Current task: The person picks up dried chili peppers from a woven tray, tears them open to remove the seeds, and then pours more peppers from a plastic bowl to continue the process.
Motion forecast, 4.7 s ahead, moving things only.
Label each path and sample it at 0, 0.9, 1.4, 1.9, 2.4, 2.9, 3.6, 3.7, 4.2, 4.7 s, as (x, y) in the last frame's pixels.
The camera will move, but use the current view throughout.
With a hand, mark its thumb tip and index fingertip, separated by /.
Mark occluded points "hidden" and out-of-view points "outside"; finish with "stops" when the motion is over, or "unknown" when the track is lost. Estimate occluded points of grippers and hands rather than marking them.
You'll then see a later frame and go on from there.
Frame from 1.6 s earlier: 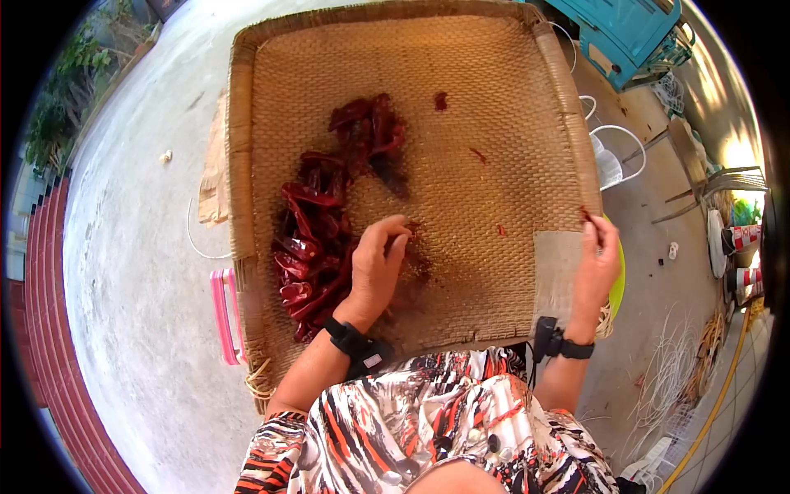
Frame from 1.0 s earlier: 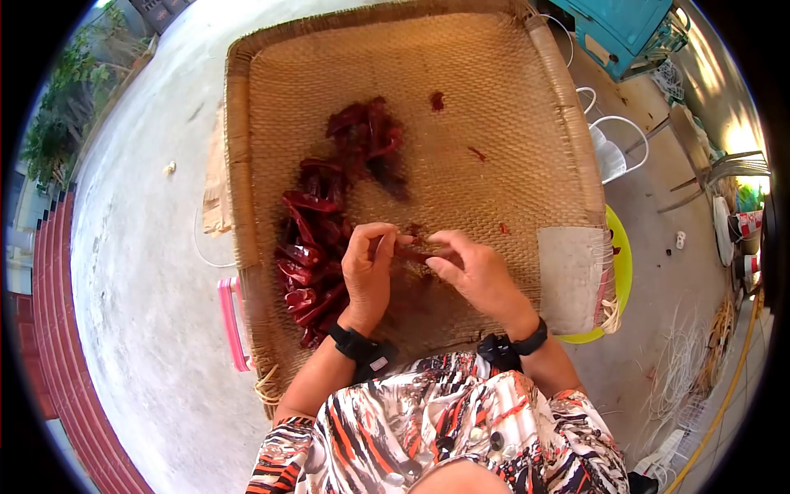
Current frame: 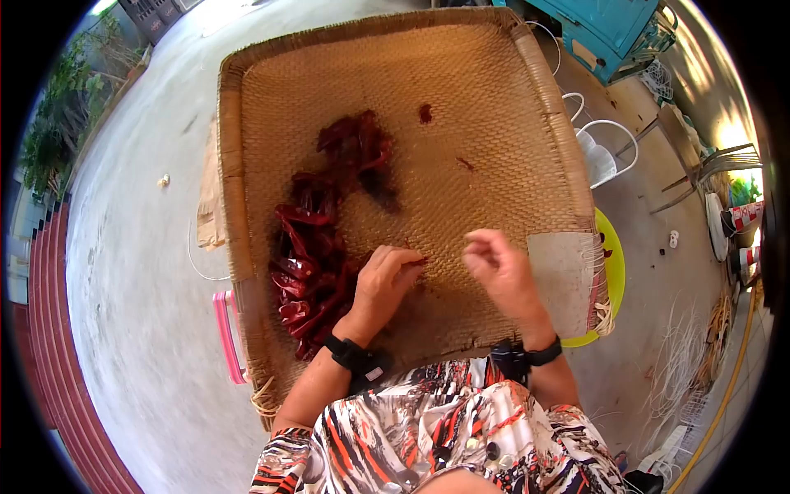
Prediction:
small red chili sliver: hidden (429, 270) (578, 237) hidden hidden hidden hidden hidden hidden hidden
short dark red dried chili: hidden hidden hidden (394, 258) (517, 227) hidden hidden hidden hidden hidden
glossy red dried chili: hidden hidden hidden hidden hidden hidden hidden hidden (398, 219) (399, 244)
left hand: (417, 269)/(417, 256) (421, 278)/(420, 269) (370, 259)/(367, 244) (392, 266)/(392, 246) (403, 273)/(399, 247) (400, 273)/(398, 262) (409, 279)/(403, 264) (407, 277)/(400, 263) (401, 250)/(389, 245) (391, 247)/(388, 243)
right hand: (467, 258)/(469, 241) (514, 256)/(516, 239) (587, 242)/(588, 237) (470, 261)/(471, 241) (517, 242)/(504, 244) (543, 197)/(527, 189) (326, 160)/(330, 132) (338, 179)/(336, 149) (406, 213)/(400, 204) (413, 249)/(408, 237)

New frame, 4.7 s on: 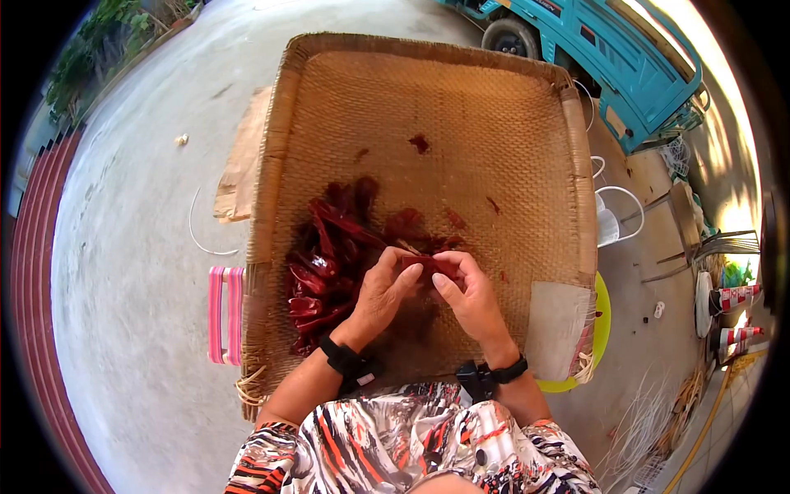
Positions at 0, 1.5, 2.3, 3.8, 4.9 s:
long red dried chili: hidden (438, 270) (499, 274) hidden hidden
left hand: (418, 266)/(414, 262) (427, 273)/(419, 256) (420, 275)/(423, 258) (405, 273)/(409, 251) (428, 289)/(440, 271)
right hand: (438, 273)/(435, 261) (446, 292)/(454, 270) (493, 295)/(488, 284) (572, 290)/(559, 283) (491, 280)/(478, 272)

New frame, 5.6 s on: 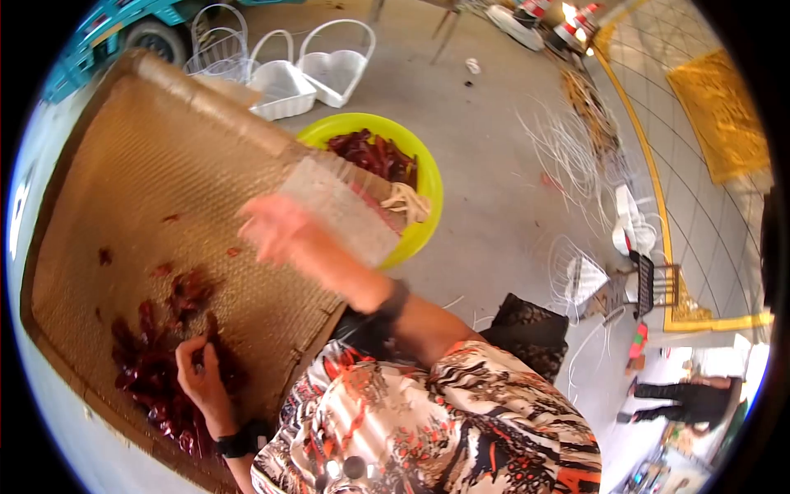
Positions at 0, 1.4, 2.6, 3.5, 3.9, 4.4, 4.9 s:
dark red chili piece: hidden hidden hidden (200, 340) (176, 350) (187, 345) (332, 137)
left hand: (205, 346)/(202, 343) (202, 348)/(195, 340) (205, 349)/(194, 341) (206, 347)/(194, 341) (178, 355)/(172, 352) (188, 354)/(178, 348) (180, 346)/(178, 339)
right hand: (255, 235)/(247, 213) (189, 340)/(181, 330) (200, 323)/(192, 313) (260, 270)/(252, 263) (324, 150)/(321, 133) (197, 367)/(177, 337) (321, 147)/(322, 131)

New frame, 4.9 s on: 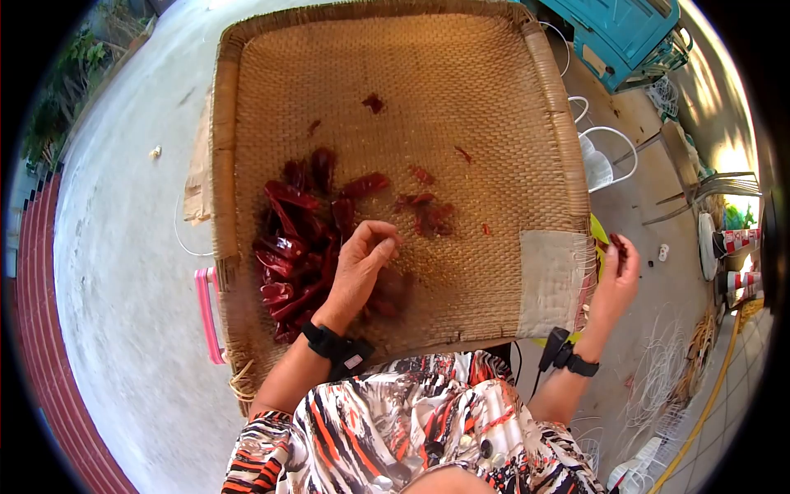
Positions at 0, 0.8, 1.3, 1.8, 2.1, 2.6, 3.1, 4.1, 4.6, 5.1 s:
small orange-red chili piece: (422, 175) (422, 175) (422, 175) (422, 175) (422, 175) (422, 175) (422, 175) (410, 196) (403, 207) hidden
dark red chili piece: (441, 217) (427, 216) (422, 255) hidden hidden hidden hidden hidden hidden hidden
left hand: (393, 239)/(396, 233) (400, 247)/(399, 240) (414, 261)/(417, 256) (410, 256)/(410, 245) (409, 254)/(409, 243) (404, 245)/(399, 227) (411, 252)/(414, 247) (407, 256)/(408, 243) (399, 237)/(397, 235) (396, 243)/(396, 230)
right hand: (611, 246)/(615, 236) (437, 233)/(441, 211) (420, 270)/(426, 246) (602, 260)/(615, 246) (457, 237)/(456, 204) (422, 229)/(424, 219) (469, 252)/(470, 242) (400, 210)/(405, 179) (401, 218)/(397, 206) (601, 234)/(610, 219)

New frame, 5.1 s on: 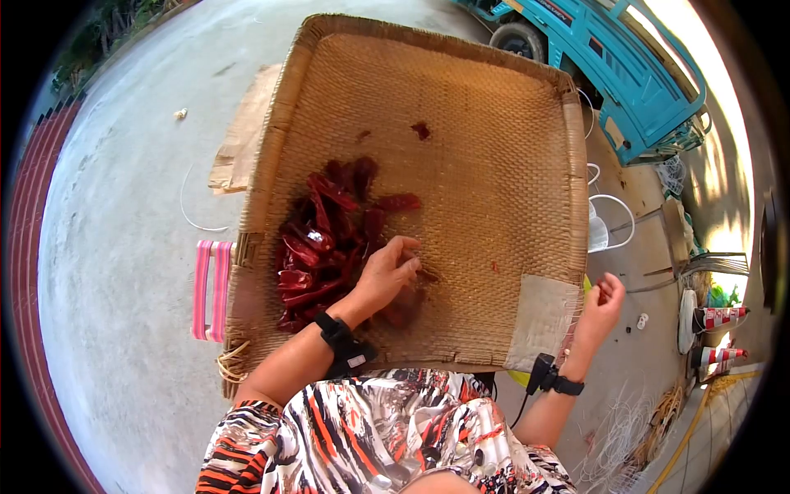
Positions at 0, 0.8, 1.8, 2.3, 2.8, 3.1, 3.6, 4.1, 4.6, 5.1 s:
flat red dried chili: (397, 203) (395, 207) (610, 297) hidden hidden hidden hidden hidden hidden hidden
left hand: (418, 260)/(419, 249) (418, 260)/(417, 250) (428, 268)/(428, 258) (423, 267)/(422, 258) (423, 268)/(422, 260) (424, 269)/(420, 260) (420, 262)/(415, 257) (408, 243)/(407, 235) (403, 245)/(406, 233) (380, 239)/(380, 206)
right hand: (594, 287)/(604, 275) (409, 219)/(397, 193) (607, 303)/(616, 299) (453, 189)/(460, 158) (423, 142)/(414, 132) (384, 168)/(366, 158) (377, 183)/(356, 173) (414, 233)/(408, 224) (576, 277)/(577, 267) (601, 302)/(610, 292)

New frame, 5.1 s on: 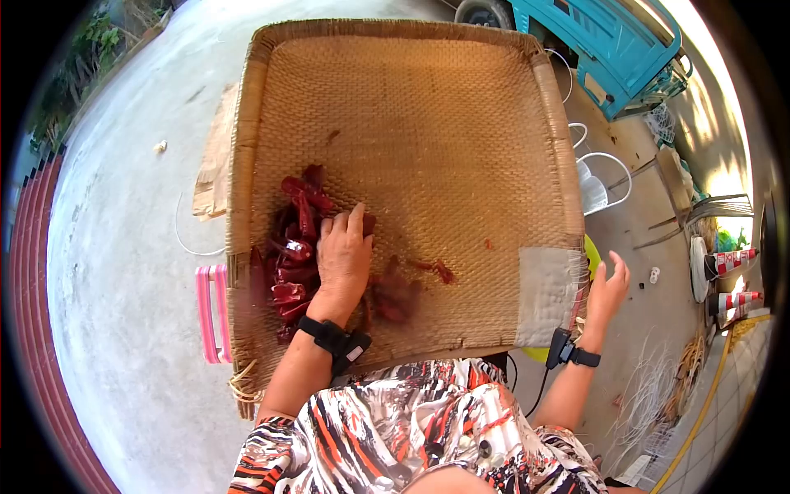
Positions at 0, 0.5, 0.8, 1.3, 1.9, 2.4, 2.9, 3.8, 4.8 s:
wide dark red dried chili: (367, 224) (419, 251) (440, 259) hidden hidden hidden hidden hidden hidden
narrow red dried chili: hidden hidden hidden hidden (425, 260) (603, 253) hidden hidden hidden
left hand: (365, 237)/(358, 205) (407, 241)/(398, 231) (419, 257)/(417, 250) (392, 287)/(395, 272) (412, 249)/(410, 246) (420, 304)/(439, 278) (419, 301)/(429, 277) (434, 279)/(419, 280) (409, 276)/(403, 271)
right hand: (605, 265)/(613, 254) (428, 268)/(427, 244) (457, 272)/(453, 250) (614, 277)/(628, 269) (434, 274)/(431, 252) (599, 268)/(607, 256) (528, 266)/(530, 250) (435, 292)/(432, 276) (507, 287)/(506, 272)

